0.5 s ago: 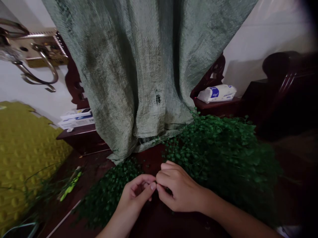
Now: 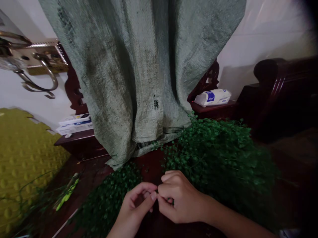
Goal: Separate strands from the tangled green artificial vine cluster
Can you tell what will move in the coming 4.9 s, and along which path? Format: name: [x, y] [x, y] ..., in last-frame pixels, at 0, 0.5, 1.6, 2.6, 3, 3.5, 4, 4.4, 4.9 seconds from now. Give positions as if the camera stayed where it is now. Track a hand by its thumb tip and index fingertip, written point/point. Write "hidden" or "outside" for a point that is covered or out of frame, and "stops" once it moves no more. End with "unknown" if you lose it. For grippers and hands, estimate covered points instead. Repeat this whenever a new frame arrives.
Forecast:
small green vine sprig: [157, 192] hidden [160, 192] [153, 188] [153, 189] [152, 196] [152, 196] [151, 194] [149, 191]
left hand: [159, 193]/[158, 192] [145, 181]/[141, 179] [156, 191]/[158, 188] [153, 186]/[147, 188] [154, 189]/[147, 190] [156, 198]/[147, 202] [155, 198]/[146, 202] [153, 194]/[147, 196] [146, 193]/[146, 189]
right hand: [160, 197]/[172, 203] [155, 193]/[163, 198] [149, 184]/[155, 188] [156, 188]/[151, 192] [157, 188]/[154, 195] [159, 197]/[158, 202] [158, 195]/[156, 200] [156, 195]/[157, 198] [157, 192]/[156, 196]

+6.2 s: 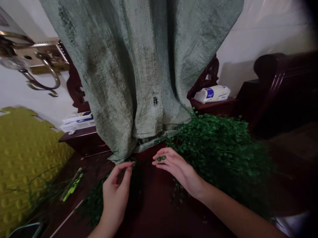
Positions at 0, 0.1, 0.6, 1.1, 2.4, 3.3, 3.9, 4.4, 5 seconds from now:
small green vine sprig: [161, 159] [160, 160] [151, 167] [148, 175] [158, 185] [162, 188] [158, 171] [157, 179] [156, 172]
left hand: [133, 167]/[133, 165] [132, 166]/[132, 165] [145, 175]/[143, 170] [153, 179]/[144, 181] [151, 188]/[156, 183] [147, 184]/[148, 180] [149, 180]/[151, 177] [151, 182]/[152, 179] [144, 177]/[147, 176]
right hand: [165, 156]/[159, 156] [167, 154]/[160, 156] [167, 156]/[155, 161] [162, 170]/[145, 169] [158, 189]/[156, 188] [154, 183]/[164, 192] [161, 183]/[149, 170] [157, 179]/[154, 183] [155, 177]/[150, 171]

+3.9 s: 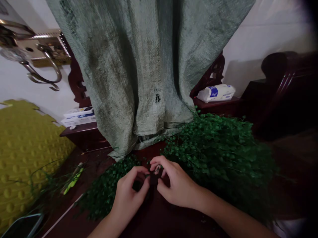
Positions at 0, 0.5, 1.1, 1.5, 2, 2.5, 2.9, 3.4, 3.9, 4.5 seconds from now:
small green vine sprig: [158, 169] [156, 177] [156, 169] [153, 170] [155, 172] [153, 178] hidden hidden hidden [147, 175]
left hand: [148, 177]/[150, 175] [151, 179]/[152, 177] [143, 175]/[147, 174] [151, 179]/[151, 171] [150, 179]/[155, 178] [151, 182]/[155, 177] [151, 183]/[158, 180] [153, 191]/[154, 201] [147, 184]/[149, 192] [146, 170]/[150, 171]
right hand: [160, 181]/[149, 168] [157, 177]/[153, 180] [154, 175]/[150, 169] [162, 156]/[147, 157] [158, 175]/[153, 169] [155, 177]/[154, 178] [151, 183]/[155, 183] [154, 193]/[160, 194] [156, 205]/[160, 204] [154, 196]/[147, 193]

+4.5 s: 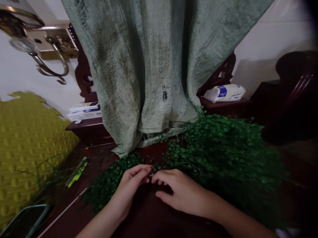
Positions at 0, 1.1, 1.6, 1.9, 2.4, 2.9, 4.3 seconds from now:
small green vine sprig: [152, 173] [161, 178] [162, 186] [163, 187] [166, 190] [167, 190] hidden
left hand: [150, 168]/[154, 169] [163, 174]/[163, 177] [167, 181]/[167, 187] [167, 182]/[166, 191] [169, 189]/[166, 201] [167, 190]/[166, 202] [159, 187]/[161, 191]
right hand: [159, 194]/[152, 191] [162, 180]/[161, 181] [163, 186]/[167, 188] [162, 188]/[167, 188] [165, 195]/[170, 194] [165, 195]/[171, 193] [161, 191]/[161, 194]

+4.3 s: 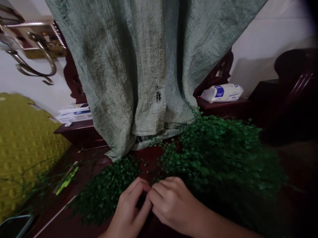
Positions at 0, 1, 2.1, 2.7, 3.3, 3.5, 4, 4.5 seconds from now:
small green vine sprig: hidden hidden hidden hidden [150, 203] [150, 206] [151, 191] [152, 188]
left hand: [151, 195]/[153, 200] [151, 197]/[152, 201] [154, 198]/[159, 200] [148, 183]/[143, 196] [139, 194]/[147, 180] [146, 195]/[155, 179] [148, 192]/[153, 193] [149, 193]/[150, 201]
right hand: [153, 198]/[153, 202] [157, 198]/[153, 202] [159, 179]/[145, 172] [154, 186]/[156, 187] [158, 189]/[153, 194] [157, 190]/[152, 193] [158, 187]/[153, 193] [158, 188]/[154, 194]

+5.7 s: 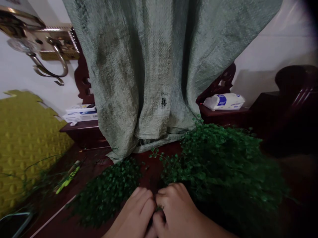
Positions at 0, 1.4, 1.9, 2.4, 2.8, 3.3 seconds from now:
left hand: [149, 213]/[153, 219] [147, 218]/[154, 224] [154, 215]/[149, 227] [152, 210]/[153, 216] [150, 211]/[149, 223] [141, 191]/[142, 199]
right hand: [161, 214]/[159, 216] [160, 219]/[156, 218] [159, 217]/[158, 220] [158, 210]/[162, 212] [158, 212]/[161, 216] [160, 205]/[162, 210]

